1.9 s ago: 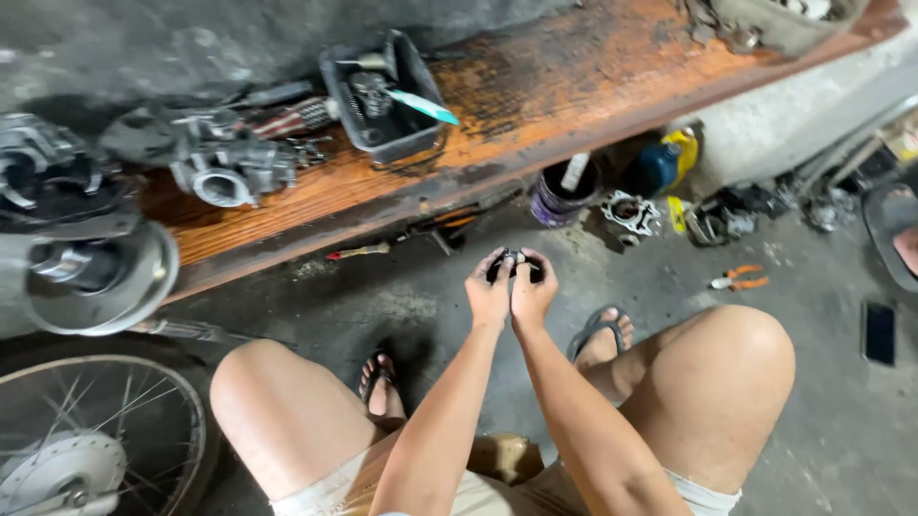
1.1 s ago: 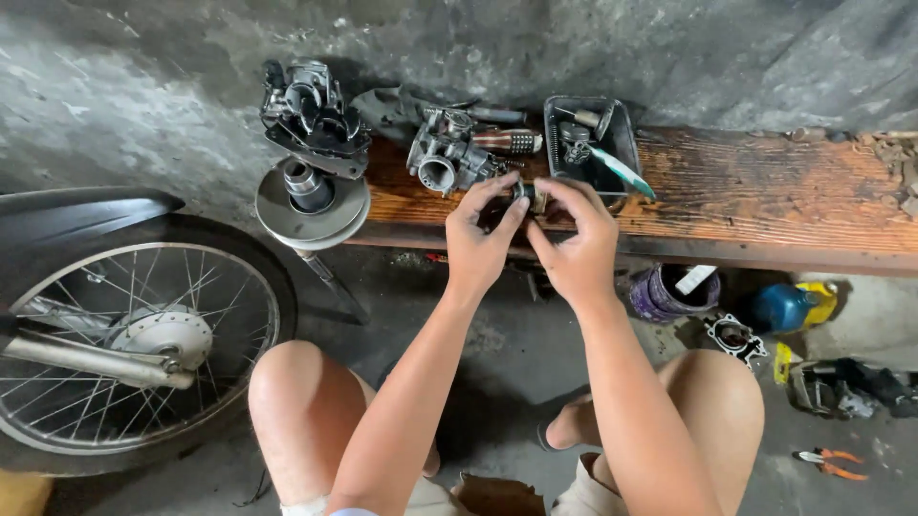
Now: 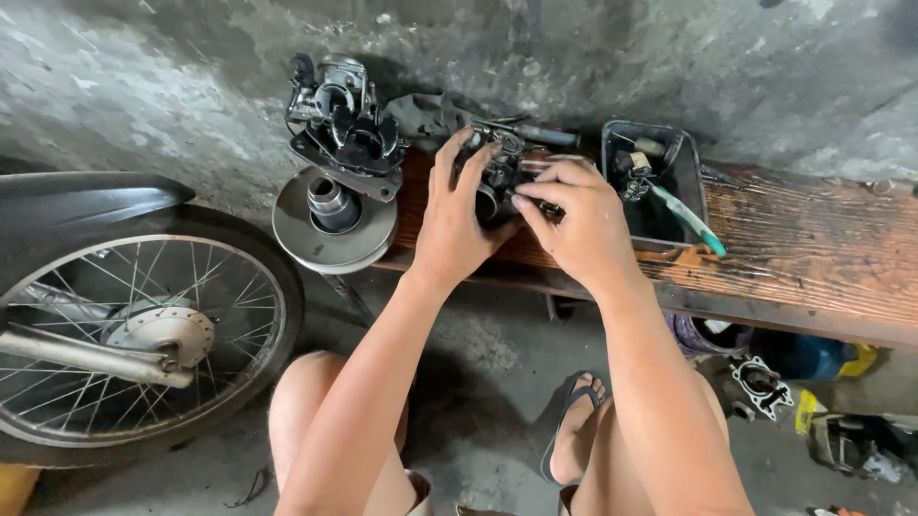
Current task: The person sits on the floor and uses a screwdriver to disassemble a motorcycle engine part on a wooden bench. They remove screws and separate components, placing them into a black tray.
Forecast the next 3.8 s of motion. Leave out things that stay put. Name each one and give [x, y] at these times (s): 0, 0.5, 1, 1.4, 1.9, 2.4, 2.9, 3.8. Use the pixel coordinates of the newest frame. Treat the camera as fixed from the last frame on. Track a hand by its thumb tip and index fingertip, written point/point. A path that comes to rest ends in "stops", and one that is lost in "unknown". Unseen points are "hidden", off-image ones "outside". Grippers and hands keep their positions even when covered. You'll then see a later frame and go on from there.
silver metal carburetor: [493, 179] [483, 168] [481, 167] [490, 167] [491, 165] stops

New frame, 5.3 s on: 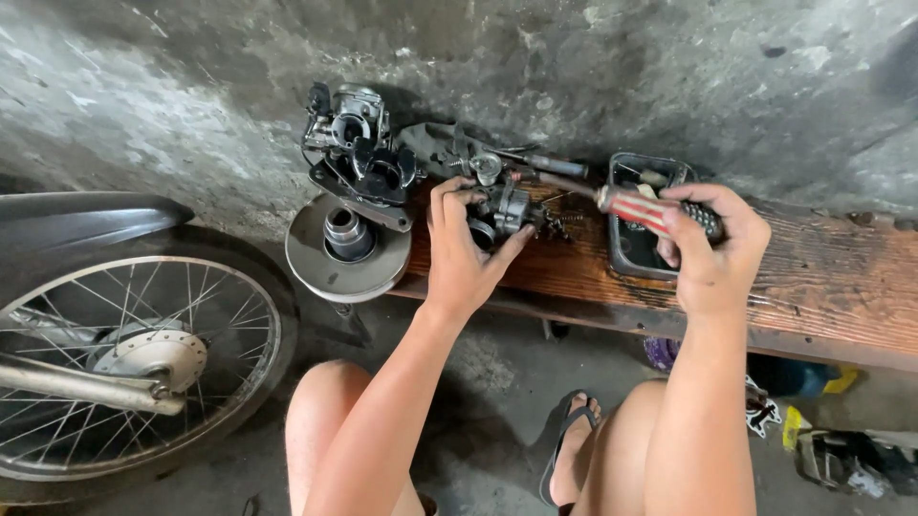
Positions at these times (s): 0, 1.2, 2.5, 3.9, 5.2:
screwdriver with stars-and-stripes handle: [631, 206] [603, 227] [605, 221] [616, 220] [617, 228]
left hand: [528, 230]/[479, 196] [531, 219]/[486, 198] [531, 219]/[486, 197] [535, 232]/[495, 202] [542, 233]/[507, 206]
right hand: [675, 218]/[674, 201] [630, 226]/[632, 217] [614, 236]/[641, 212] [647, 219]/[667, 180] [676, 205]/[665, 191]

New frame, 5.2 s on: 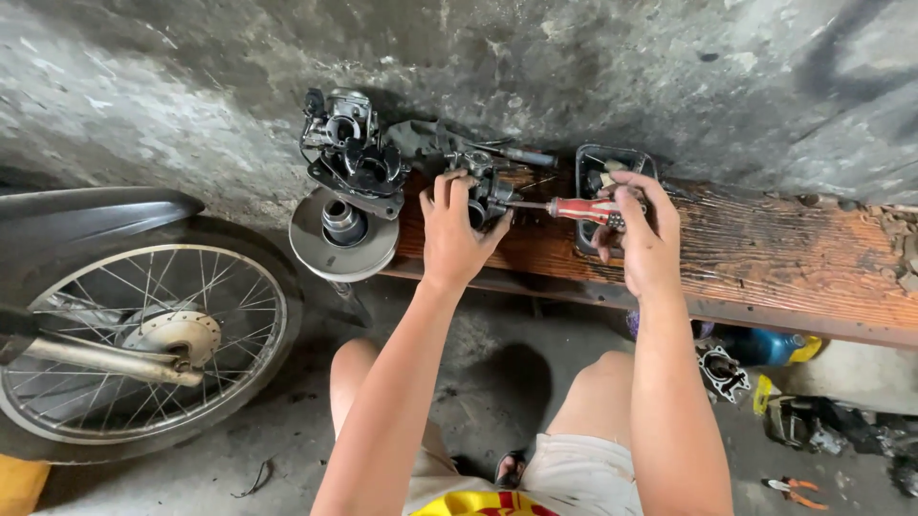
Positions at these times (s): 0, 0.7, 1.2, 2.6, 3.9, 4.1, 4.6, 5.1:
silver metal carburetor: [485, 191] [486, 198] [486, 195] [475, 195] [489, 208] stops
screwdriver with stars-and-stripes handle: [577, 209] [575, 212] [606, 197] [538, 221] [539, 241] [536, 238] [609, 268] [554, 261]
left hand: [510, 215]/[477, 191] [511, 215]/[476, 189] [510, 217]/[475, 191] [501, 213]/[461, 192] [515, 238]/[459, 178] [502, 241]/[479, 182] [509, 236]/[473, 185] [501, 238]/[467, 198]
right hand: [625, 188]/[617, 175] [591, 217]/[623, 177] [648, 184]/[658, 163] [535, 230]/[535, 230] [495, 245]/[525, 208] [492, 248]/[518, 203] [690, 240]/[667, 250] [579, 262]/[582, 266]

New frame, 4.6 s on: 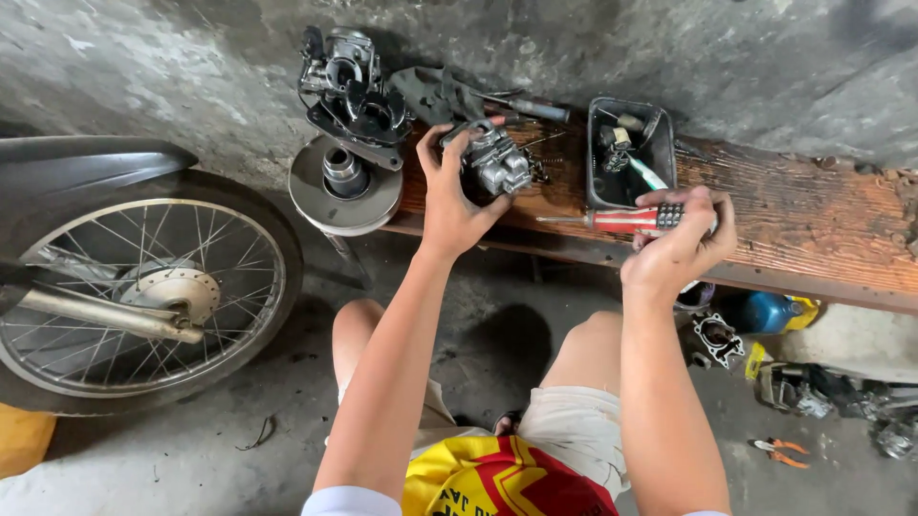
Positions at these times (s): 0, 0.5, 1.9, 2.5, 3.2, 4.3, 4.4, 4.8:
screwdriver with stars-and-stripes handle: [620, 221] [562, 213] [557, 214] [550, 223] [561, 213] [556, 218] stops
left hand: [514, 186]/[477, 128] [505, 189]/[471, 142] stops
right hand: [710, 190]/[684, 201] [588, 214]/[591, 219] [590, 221]/[586, 215] [547, 248]/[564, 225] [593, 221]/[593, 208] [546, 231]/[568, 208] [585, 222]/[575, 206] [577, 216]/[569, 221]

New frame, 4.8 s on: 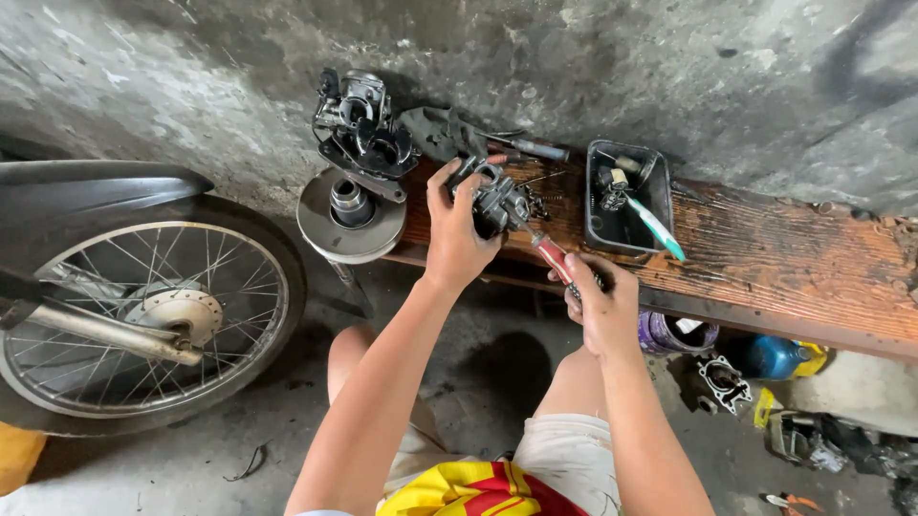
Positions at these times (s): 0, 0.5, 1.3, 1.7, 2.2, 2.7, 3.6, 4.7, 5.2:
right hand: [573, 255]/[565, 259] [587, 257]/[578, 241] [596, 262]/[594, 248] [584, 258]/[593, 242] [606, 257]/[606, 240] [571, 265]/[605, 239] [593, 252]/[608, 228] [572, 270]/[609, 231] [569, 270]/[602, 236]

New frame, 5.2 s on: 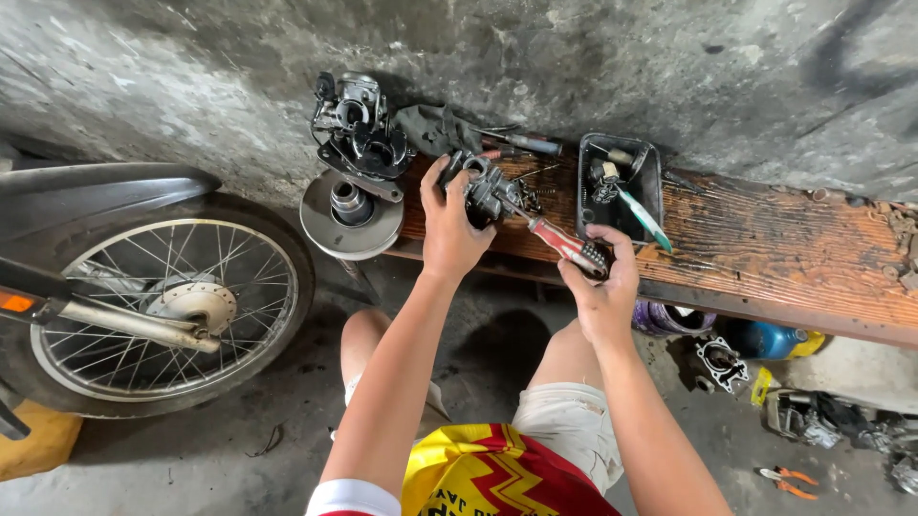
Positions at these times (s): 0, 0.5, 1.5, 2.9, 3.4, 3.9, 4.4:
screwdriver with stars-and-stripes handle: [554, 238] [553, 237] [556, 233] [552, 243] [519, 201] [535, 184] [537, 176]
right hand: [559, 263]/[590, 230] [591, 242]/[592, 228] [572, 238]/[606, 215] [546, 254]/[559, 230] [491, 211]/[523, 223] [515, 198]/[542, 219] [538, 196]/[550, 188]

